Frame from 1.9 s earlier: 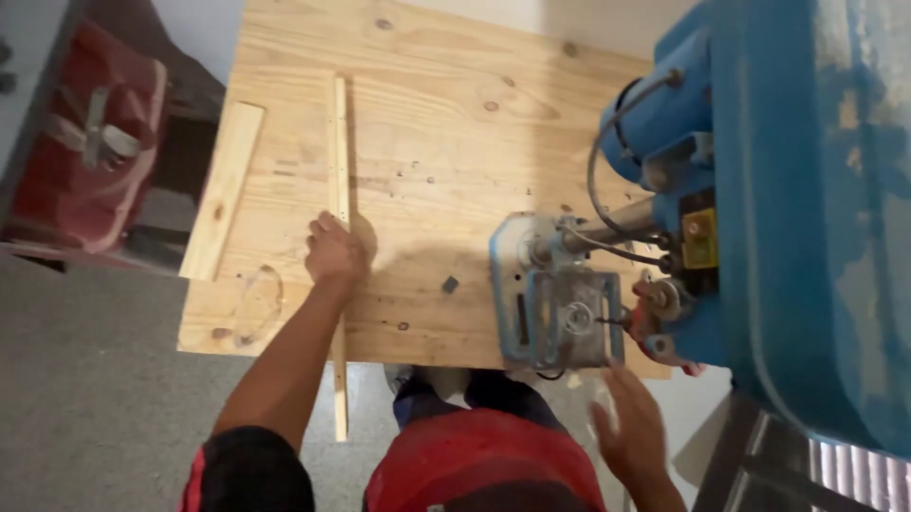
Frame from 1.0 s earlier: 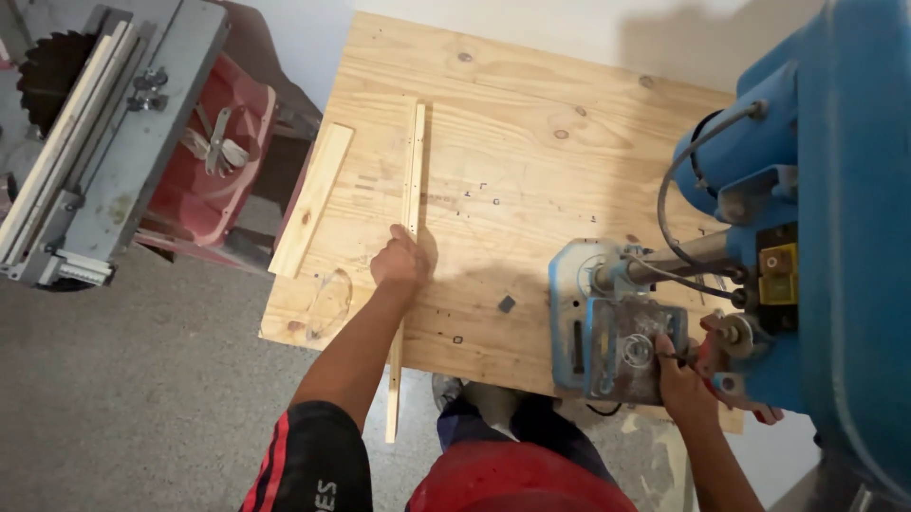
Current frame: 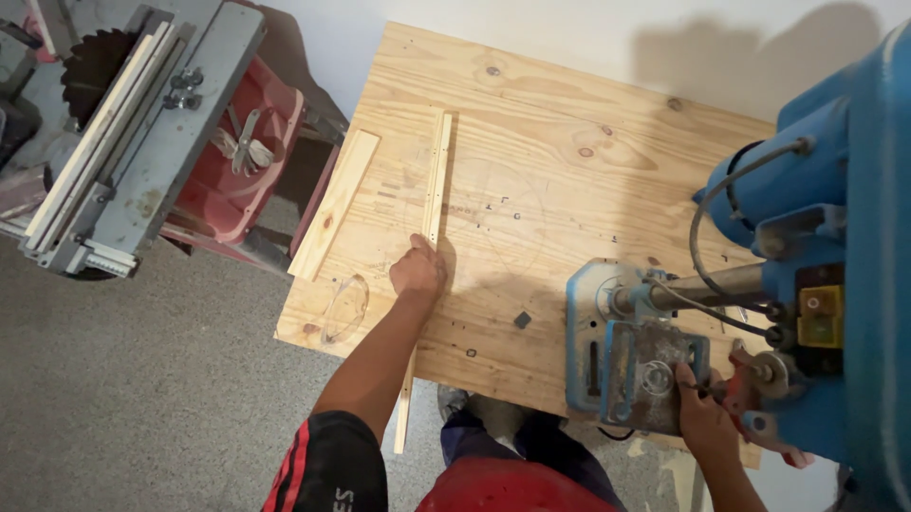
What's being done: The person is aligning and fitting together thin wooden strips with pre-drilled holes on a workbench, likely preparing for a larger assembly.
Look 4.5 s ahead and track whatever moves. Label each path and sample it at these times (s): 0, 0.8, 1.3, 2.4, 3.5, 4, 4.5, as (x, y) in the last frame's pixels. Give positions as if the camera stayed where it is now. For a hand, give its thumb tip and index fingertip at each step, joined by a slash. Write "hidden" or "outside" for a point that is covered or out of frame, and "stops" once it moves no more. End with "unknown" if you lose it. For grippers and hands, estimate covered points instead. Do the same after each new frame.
long thin wooden strip with holes: (423, 279) (397, 399) (413, 407) (420, 346) stops
short wooden strip with holes: (440, 202) (487, 362) (537, 391) (475, 291) (475, 271) stops
left hand: (432, 255)/(422, 254) (390, 411)/(379, 407) (444, 423)/(433, 396) (433, 367)/(407, 351) (455, 349)/(426, 299) (644, 375)/(613, 368) (630, 367)/(611, 376)
right hand: (684, 400)/(683, 364) (680, 384)/(695, 358) (716, 407)/(697, 373) (667, 394)/(669, 386) (716, 380)/(735, 389) (670, 311)/(682, 309) (677, 317)/(683, 313)

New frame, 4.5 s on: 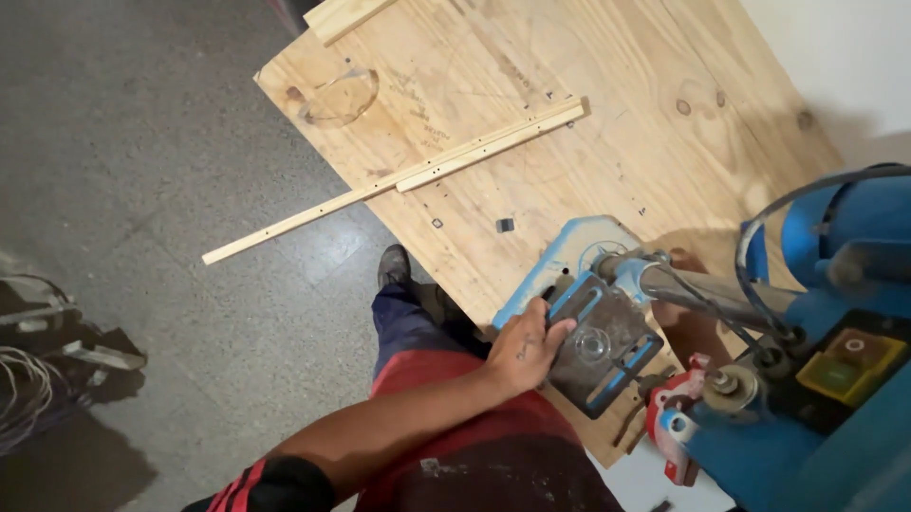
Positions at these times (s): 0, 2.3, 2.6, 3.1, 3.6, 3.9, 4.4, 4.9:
long thin wooden strip with holes: (391, 181) (391, 181) (391, 181) (391, 181) (391, 181) (403, 176) (438, 153) (439, 152)
short wooden strip with holes: (492, 149) (492, 149) (492, 149) (492, 149) (492, 149) (489, 143) (519, 88) (522, 89)
small dark square piece: (504, 225) (504, 225) (483, 262) (440, 339) (454, 386) (449, 382) (460, 405) (460, 403)
left hand: (570, 324)/(546, 323) (492, 251)/(519, 239) (492, 245)/(488, 248) (441, 323)/(440, 324) (394, 218)/(390, 162) (415, 185)/(414, 151) (481, 135)/(460, 123) (471, 151)/(453, 121)

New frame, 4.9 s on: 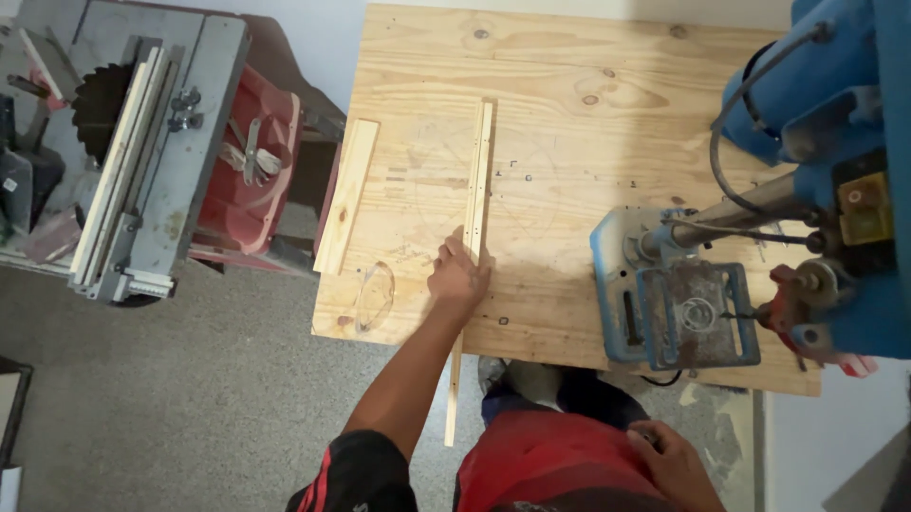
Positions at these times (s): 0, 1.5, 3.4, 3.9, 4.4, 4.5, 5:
long thin wooden strip with holes: (465, 270) (465, 268) (470, 243) (384, 331) (341, 341) (342, 346) (347, 346)
small dark square piece: (648, 438) (531, 411) hidden (494, 362) hidden hidden hidden
left hand: (487, 252)/(457, 243) (371, 346)/(355, 320) (394, 129)/(371, 78) (249, 280)/(250, 269) (211, 284)/(210, 293) (212, 288)/(212, 299) (222, 278)/(225, 289)
right hand: (630, 429)/(628, 435) (507, 408)/(513, 409) (511, 339)/(519, 330) (482, 378)/(477, 377) (411, 346)/(424, 397) (415, 348)/(435, 391) (421, 377)/(442, 401)

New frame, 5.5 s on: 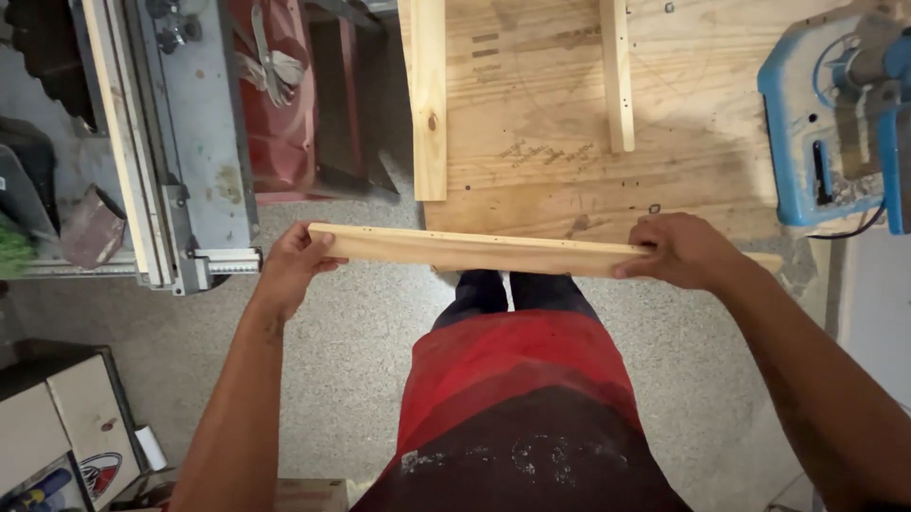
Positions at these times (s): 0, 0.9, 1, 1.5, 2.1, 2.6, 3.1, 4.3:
long thin wooden strip with holes: (538, 256) (518, 249) (465, 239) (612, 77) (519, 235) (528, 237) (520, 231) (520, 231)
short wooden strip with holes: (615, 47) (615, 47) (615, 47) (615, 47) (615, 47) (615, 27) (633, 47) (495, 187)
left hand: (329, 235)/(328, 226) (293, 239)/(269, 210) (195, 188)/(206, 155) (511, 192)/(510, 153) (563, 237)/(557, 231) (564, 236)/(560, 228) (580, 194)/(545, 158) (325, 213)/(311, 168)
right hand: (618, 278)/(641, 258) (630, 255)/(636, 232) (595, 282)/(606, 259) (465, 309)/(476, 268) (626, 219)/(624, 219) (603, 131)/(617, 127) (624, 155)/(615, 147) (662, 212)/(646, 206)

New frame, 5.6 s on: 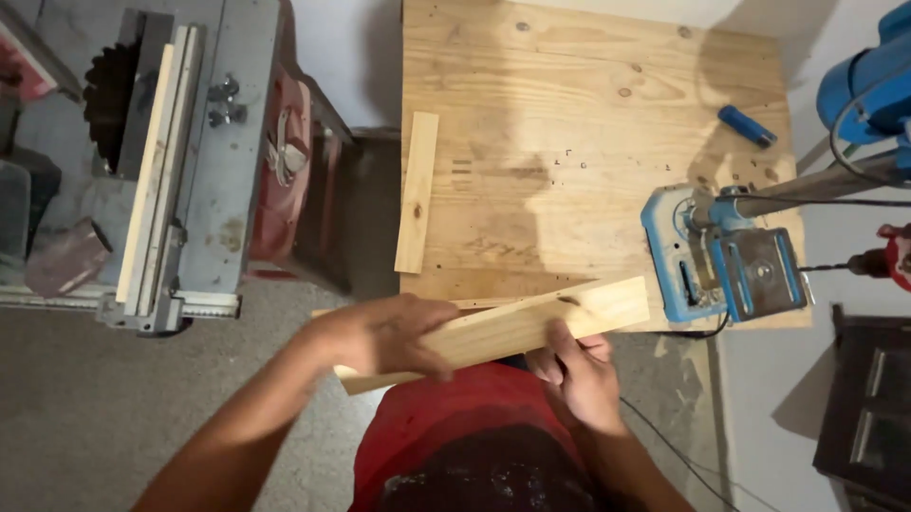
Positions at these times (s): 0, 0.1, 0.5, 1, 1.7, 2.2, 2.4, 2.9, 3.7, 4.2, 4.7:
short wooden strip with holes: (498, 331) (502, 329) (484, 313) (480, 292) (465, 286) (426, 275) (391, 272) (366, 241) (358, 232) (380, 245) (387, 264)
left hand: (457, 376)/(460, 310) (411, 377)/(421, 338) (384, 352)/(396, 312) (372, 290)/(373, 270) (362, 288)/(368, 268) (317, 263)/(301, 235) (332, 256)/(269, 251) (395, 278)/(356, 233) (387, 267)/(362, 239) (410, 278)/(386, 249) (361, 249)/(336, 230)
right hand: (555, 323)/(562, 365) (563, 323)/(554, 330) (604, 310)/(605, 311) (589, 316)/(602, 291) (549, 297)/(556, 282) (513, 317)/(521, 301) (473, 335)/(489, 320) (433, 376)/(438, 344) (454, 369)/(449, 344) (442, 373)/(437, 340) (469, 334)/(491, 330)

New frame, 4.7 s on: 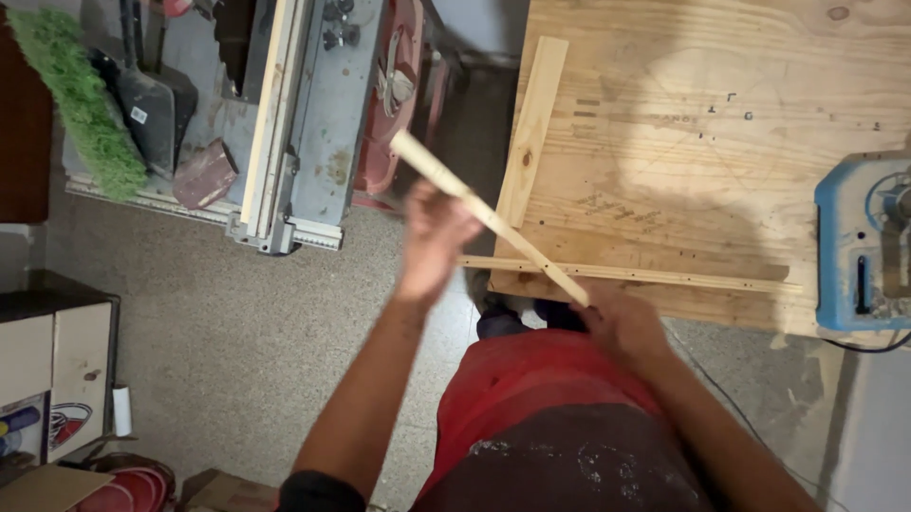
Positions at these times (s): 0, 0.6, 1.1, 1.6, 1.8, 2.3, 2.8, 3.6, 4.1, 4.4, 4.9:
short wooden strip with holes: (492, 219) (510, 242) (517, 242) (532, 227) (526, 236) (532, 242) (537, 248) (550, 241) (553, 242) (568, 242) (582, 240)
left hand: (467, 201)/(444, 175) (405, 234)/(406, 225) (411, 233)/(416, 226) (417, 230)/(427, 235) (411, 224)/(427, 251) (416, 222)/(431, 248) (419, 225)/(433, 246) (426, 229)/(438, 237) (435, 230)/(445, 243) (448, 247)/(454, 240) (466, 277)/(455, 227)
right hand: (569, 304)/(595, 304) (601, 254)/(600, 239) (600, 261)/(603, 241) (631, 228)/(636, 215) (633, 228)/(631, 236) (637, 238)/(633, 242) (642, 250)/(642, 247) (649, 246)/(651, 236) (661, 241)/(658, 231) (668, 242)/(672, 222) (696, 254)/(731, 213)

